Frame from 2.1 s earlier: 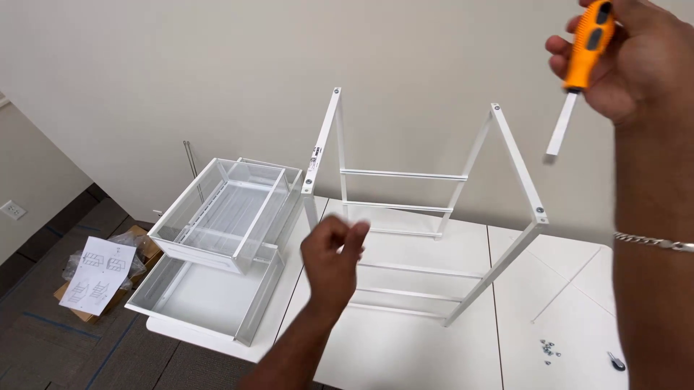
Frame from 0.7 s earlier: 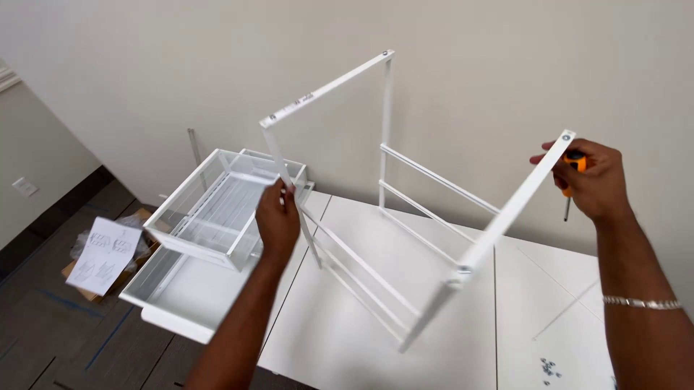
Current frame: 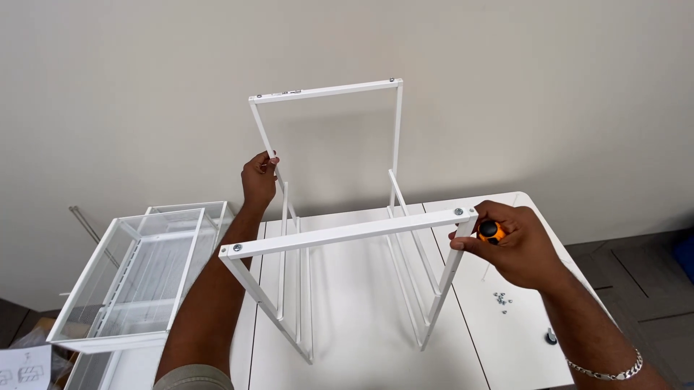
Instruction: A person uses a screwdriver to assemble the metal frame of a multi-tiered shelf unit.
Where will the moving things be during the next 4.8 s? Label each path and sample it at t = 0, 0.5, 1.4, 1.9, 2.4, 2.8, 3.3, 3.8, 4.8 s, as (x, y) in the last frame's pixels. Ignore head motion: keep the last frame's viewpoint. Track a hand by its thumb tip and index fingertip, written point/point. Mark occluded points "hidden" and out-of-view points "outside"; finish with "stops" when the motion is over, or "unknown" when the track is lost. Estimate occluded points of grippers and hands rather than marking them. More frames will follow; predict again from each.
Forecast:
orange and black screwdriver: (490, 233) (479, 237) (480, 237) (483, 238) (387, 218) (239, 189) (235, 191) (216, 203) (493, 132)
white metal shelf frame: (347, 225) (346, 229) (349, 232) (356, 229) (355, 233) (338, 243) (340, 240) (338, 234) (357, 243)
left hand: (274, 158)/(274, 153) (279, 157)/(278, 150) (272, 161)/(270, 150) (250, 248)/(258, 240) (269, 265)/(264, 248) (265, 264)/(259, 244) (265, 260)/(262, 244) (263, 259)/(259, 243) (405, 257)/(397, 237)
right hand: (453, 243)/(461, 233) (447, 248)/(451, 237) (447, 250)/(489, 248) (454, 250)/(484, 244) unknown

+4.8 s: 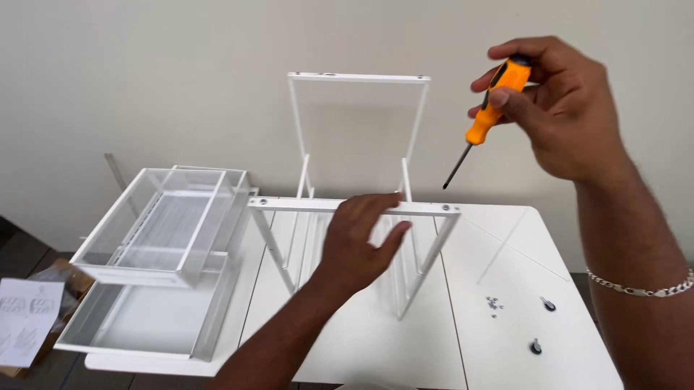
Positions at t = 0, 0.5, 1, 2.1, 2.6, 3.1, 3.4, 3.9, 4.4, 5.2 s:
orange and black screwdriver: (490, 110) (497, 143) (487, 143) (473, 143) (473, 145) (471, 140) (467, 139) (469, 127) (469, 139) (470, 140)
white metal shelf frame: (356, 202) (365, 204) (368, 205) stops
left hand: (397, 220)/(392, 201) (449, 214)/(443, 205) (452, 213)/(439, 204) (446, 214)/(431, 204) (494, 179)/(466, 138) (479, 154)/(455, 145) (473, 153)/(458, 140) (463, 154)/(465, 137) (474, 158)/(468, 138) (471, 171)/(468, 156)
right hand: (488, 89)/(490, 57) (500, 127)/(496, 96) (492, 130)/(473, 105) (466, 125)/(461, 120) (450, 122)/(498, 129) (490, 126)/(468, 95) (480, 131)/(466, 96) (466, 122)/(483, 88) (485, 121)/(465, 94) (462, 132)/(484, 110)

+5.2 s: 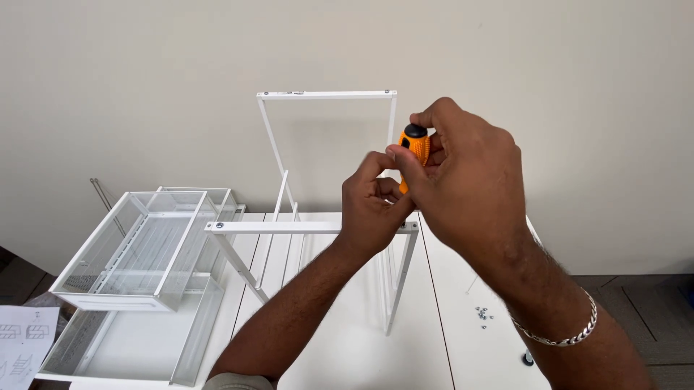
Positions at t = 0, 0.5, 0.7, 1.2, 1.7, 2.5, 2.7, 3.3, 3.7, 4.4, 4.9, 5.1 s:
orange and black screwdriver: (411, 158) (416, 153) (419, 160) (410, 165) (416, 160) (404, 166) (409, 155) (418, 163) (474, 105) (402, 136) (444, 152) (450, 198)
white metal shelf frame: (321, 224) (321, 224) (321, 224) (321, 224) (321, 224) (321, 224) (321, 224) (321, 224) (321, 224) (330, 215) (347, 226) (327, 225)
left hand: (419, 188)/(414, 173) (415, 184)/(416, 175) (421, 181)/(416, 172) (408, 177)/(421, 175) (404, 189)/(410, 186) (418, 183)/(401, 186) (410, 182)/(410, 182) (423, 184)/(423, 171) (427, 210)/(421, 193) (411, 244)/(383, 221) (297, 245)/(265, 208) (242, 217)/(228, 180)
right hand: (398, 152)/(418, 129) (407, 137)/(444, 124) (417, 133)/(413, 115) (390, 141)/(408, 128) (385, 144)/(419, 137) (393, 160)/(377, 133) (388, 152)/(390, 127) (424, 150)/(406, 108) (482, 61)/(468, 63) (391, 94)/(378, 108) (433, 107)/(422, 119) (445, 152)/(434, 157)

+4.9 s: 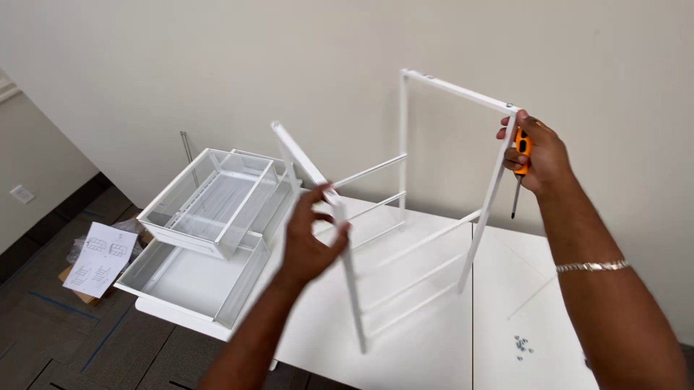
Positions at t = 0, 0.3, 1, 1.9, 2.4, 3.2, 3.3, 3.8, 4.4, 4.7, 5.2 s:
orange and black screwdriver: (522, 163) (518, 212) (490, 247) (539, 229) (523, 220) (521, 222) (523, 221) (569, 231) (608, 186) (591, 117) (554, 121)
white metal shelf frame: (401, 217) (383, 212) (388, 202) (384, 203) (380, 199) (372, 210) (370, 212) (371, 215) (371, 215) (371, 215) (382, 212)
left hand: (349, 225)/(327, 184) (304, 188)/(298, 151) (297, 181)/(296, 150) (278, 174)/(280, 158) (288, 173)/(284, 167) (292, 173)/(279, 165) (290, 174)/(276, 163) (249, 167)/(251, 143) (232, 115)/(255, 109) (447, 188)/(459, 157) (491, 223)/(500, 172)
right hand: (520, 112)/(504, 123) (524, 161)/(509, 165) (502, 203)/(493, 199) (513, 216)/(526, 181) (493, 211)/(500, 186) (493, 206)/(505, 180) (495, 205)/(510, 177) (616, 170)/(555, 175) (650, 157)/(611, 131) (635, 76)/(639, 52) (576, 87)/(584, 64)

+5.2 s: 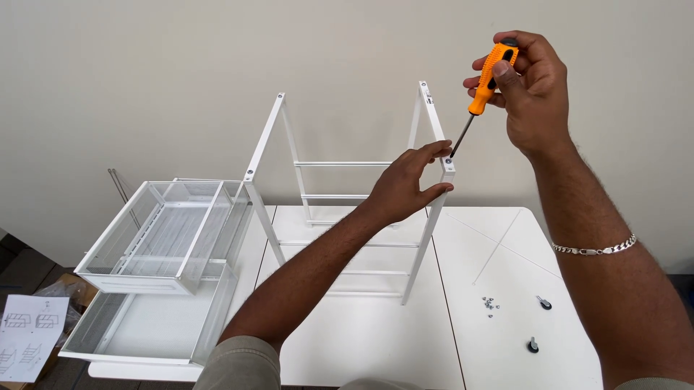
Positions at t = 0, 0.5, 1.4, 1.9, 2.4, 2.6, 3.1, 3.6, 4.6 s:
orange and black screwdriver: (485, 90) (479, 93) (466, 93) (476, 96) (468, 93) (471, 92) (467, 90) (462, 90) (471, 97)
left hand: (450, 187)/(449, 143) (451, 185)/(452, 150) (474, 105)/(471, 100) (484, 108)/(481, 93) (477, 107)/(477, 99) (478, 108)/(479, 99) (467, 107)/(474, 113) (465, 109)/(472, 116) (451, 178)/(432, 151)
right hand: (496, 60)/(497, 43) (488, 66)/(487, 49) (458, 81)/(468, 58) (508, 51)/(468, 44) (481, 61)/(461, 67) (481, 59)/(465, 66) (471, 63)/(464, 77) (466, 65)/(463, 66) (479, 43)/(485, 76)

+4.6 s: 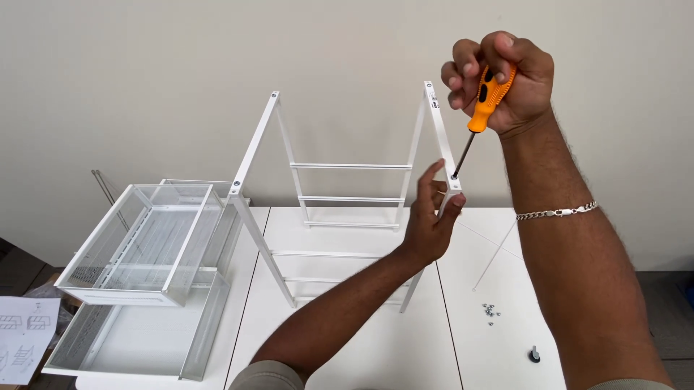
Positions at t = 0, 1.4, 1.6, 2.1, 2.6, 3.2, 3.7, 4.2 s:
orange and black screwdriver: (485, 106) (527, 76) (503, 102) (484, 105) (465, 102) (481, 78) (481, 107) (486, 104)
left hand: (459, 195)/(437, 163) (459, 194)/(457, 167) stops
right hand: (497, 45)/(502, 82) (521, 45)/(521, 89) (561, 39)/(514, 80) (498, 47)/(495, 75) (463, 45)/(466, 76) (506, 48)/(492, 74) (489, 49)/(485, 78) (493, 45)/(496, 75)

